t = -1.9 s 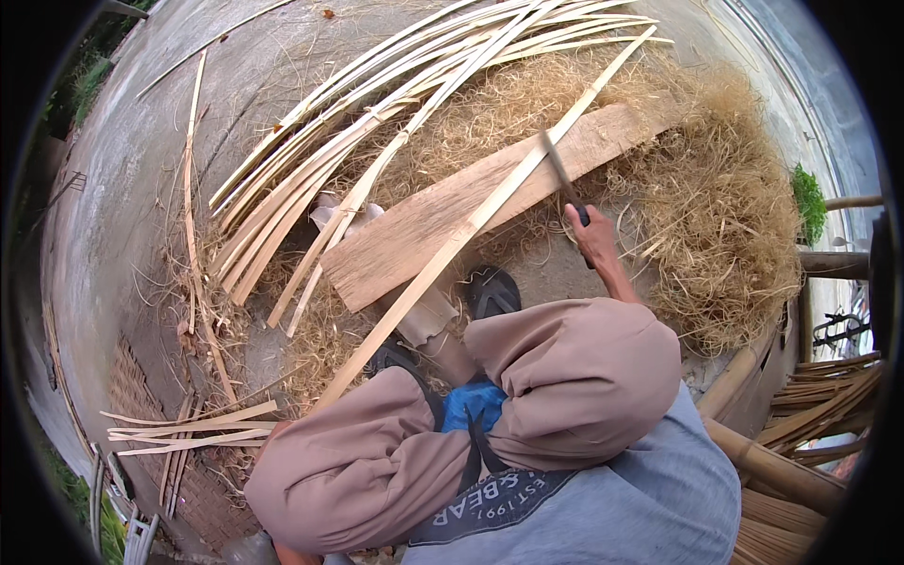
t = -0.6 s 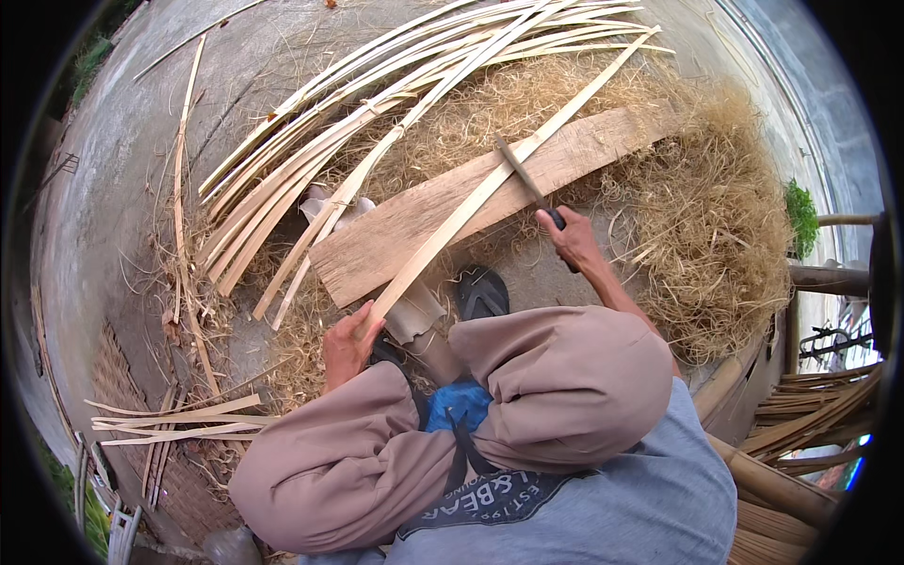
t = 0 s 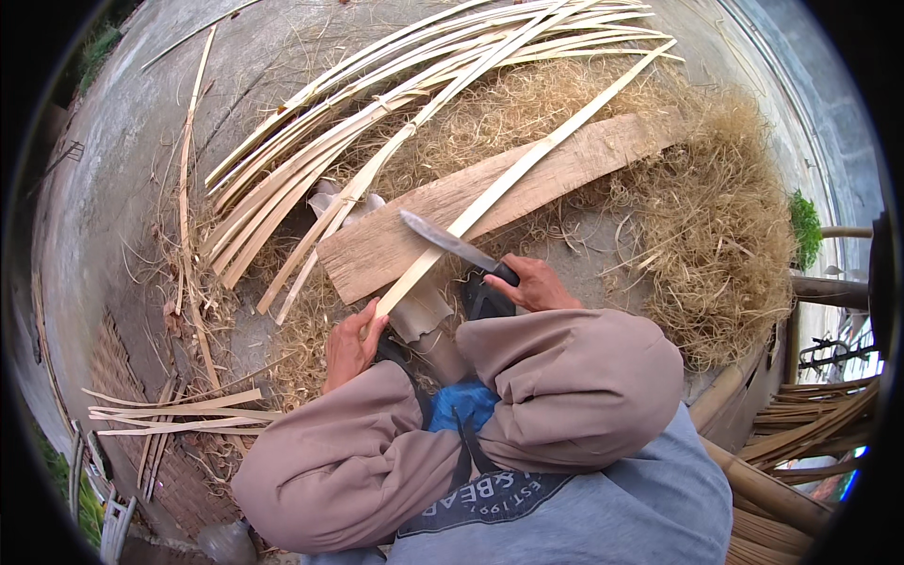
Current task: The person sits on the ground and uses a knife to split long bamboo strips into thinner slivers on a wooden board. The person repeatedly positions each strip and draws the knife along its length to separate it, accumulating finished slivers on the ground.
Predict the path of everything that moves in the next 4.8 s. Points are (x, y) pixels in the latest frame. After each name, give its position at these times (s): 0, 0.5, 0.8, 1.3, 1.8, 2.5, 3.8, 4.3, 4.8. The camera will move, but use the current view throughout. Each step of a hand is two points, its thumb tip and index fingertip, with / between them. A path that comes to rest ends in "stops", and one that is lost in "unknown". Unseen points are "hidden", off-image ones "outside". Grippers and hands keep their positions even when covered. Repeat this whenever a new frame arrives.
black-handled knife: (470, 254) (514, 210) (535, 203) (532, 193) (511, 214) (610, 190) (569, 188) (455, 271) (419, 282)
long pale bamboo strip: (508, 179) (489, 171) (500, 174) (498, 182) (505, 195) (504, 193) (499, 198) (509, 171) (503, 179)
left hand: (380, 321)/(373, 304) (350, 320)/(349, 332) (355, 315)/(359, 334) (346, 348)/(348, 369) (356, 348)/(358, 379) (347, 338)/(343, 376) (331, 366)/(334, 381) (342, 262)/(329, 269) (488, 204)/(468, 191)
right hand: (498, 268)/(519, 269) (523, 236)/(536, 248) (525, 233)/(543, 242) (525, 227)/(547, 234) (525, 244)/(541, 252) (589, 207)/(594, 229) (572, 212)/(583, 227) (481, 302)/(498, 293) (460, 304)/(465, 315)

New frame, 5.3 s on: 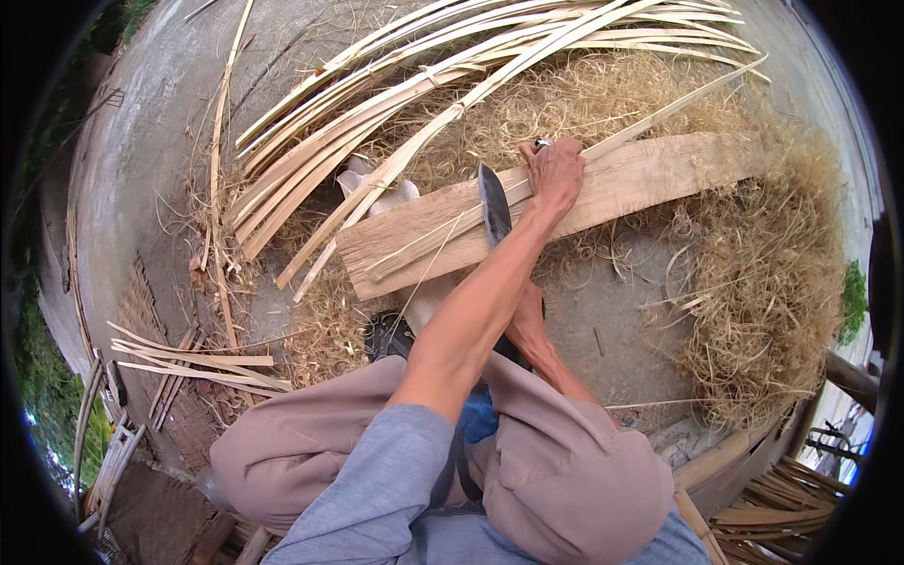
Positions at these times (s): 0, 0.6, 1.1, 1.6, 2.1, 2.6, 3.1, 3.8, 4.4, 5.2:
black-handled knife: (499, 233) (497, 233) (438, 283) (492, 242) (428, 297) (450, 271) (444, 287) (480, 252) (507, 222) (429, 316)
left hand: (583, 160)/(573, 167) (582, 155)/(574, 166) (584, 159)/(577, 168) (589, 161)/(573, 153) (590, 165)/(572, 156) (593, 166)/(574, 157) (590, 165)/(572, 155) (589, 162)/(581, 144) stops
right hand: (497, 279)/(497, 271) (484, 302)/(484, 291) (461, 320)/(465, 298) (468, 307)/(473, 291) (453, 333)/(456, 308) (458, 321)/(463, 303) (467, 318)/(470, 302) (476, 309)/(479, 297) (508, 282)/(505, 283) (469, 317)/(468, 310)

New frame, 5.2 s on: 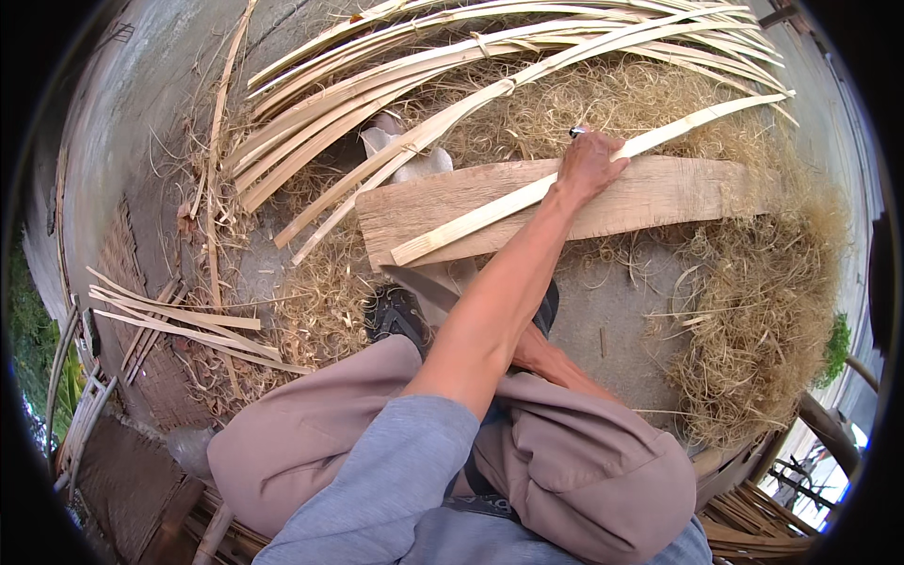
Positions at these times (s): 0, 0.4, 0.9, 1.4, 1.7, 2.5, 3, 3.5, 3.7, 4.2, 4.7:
black-handled knife: (444, 298) (499, 233) (510, 231) (461, 259) (488, 246) (470, 272) (467, 271) (476, 244) (492, 229) (472, 249) (560, 279)
long pale bamboo strip: (613, 153) (612, 151) (611, 154) (608, 154) (603, 153) (597, 159) (597, 158) (601, 153) stops
left hand: (625, 164)/(620, 152) (616, 152)/(604, 149) (619, 159)/(601, 161) (620, 162)/(602, 158) (626, 176)/(591, 128) (596, 238)/(587, 145) (596, 241)/(587, 145) (596, 159)/(588, 162) (586, 148)/(581, 161) (589, 153)/(583, 164) (506, 123)/(486, 125)
right hand: (487, 304)/(485, 296) (521, 284)/(516, 284) (496, 291)/(497, 279) (482, 299)/(482, 294) (505, 292)/(501, 296) (496, 306)/(501, 297) (491, 311)/(493, 298) (508, 292)/(505, 293) (508, 277)/(503, 286) (486, 299)/(482, 294) (559, 310)/(561, 318)

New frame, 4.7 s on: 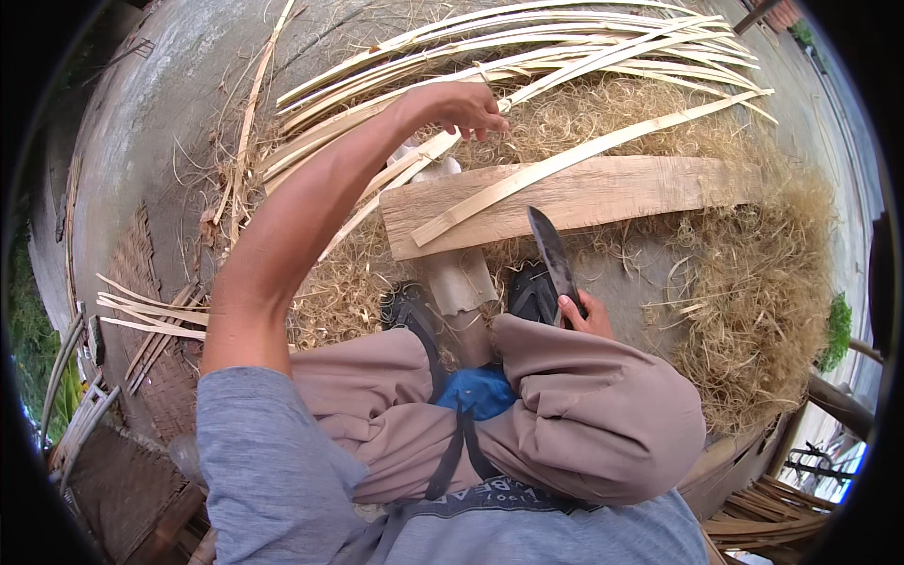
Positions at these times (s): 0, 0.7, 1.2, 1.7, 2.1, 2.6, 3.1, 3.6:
black-handled knife: (561, 271) (606, 214) (523, 282) (677, 225) (601, 227) (664, 218) (615, 209) (557, 228)
long pale bamboo strip: (582, 151) (616, 177) (610, 184) (582, 205) (588, 190) (585, 202) (597, 193) (606, 187)
left hand: (507, 132)/(491, 137) (449, 282)/(440, 302) (435, 289)/(424, 310) (388, 320)/(378, 335) (406, 298)/(394, 308) (368, 322)/(358, 332) (415, 290)/(398, 323) (422, 284)/(409, 307)
right hand: (561, 298)/(564, 308) (589, 249)/(605, 257) (562, 281)/(577, 290) (653, 228)/(654, 251) (593, 251)/(605, 265) (649, 227)/(652, 251) (602, 239)/(611, 261) (564, 253)/(577, 271)

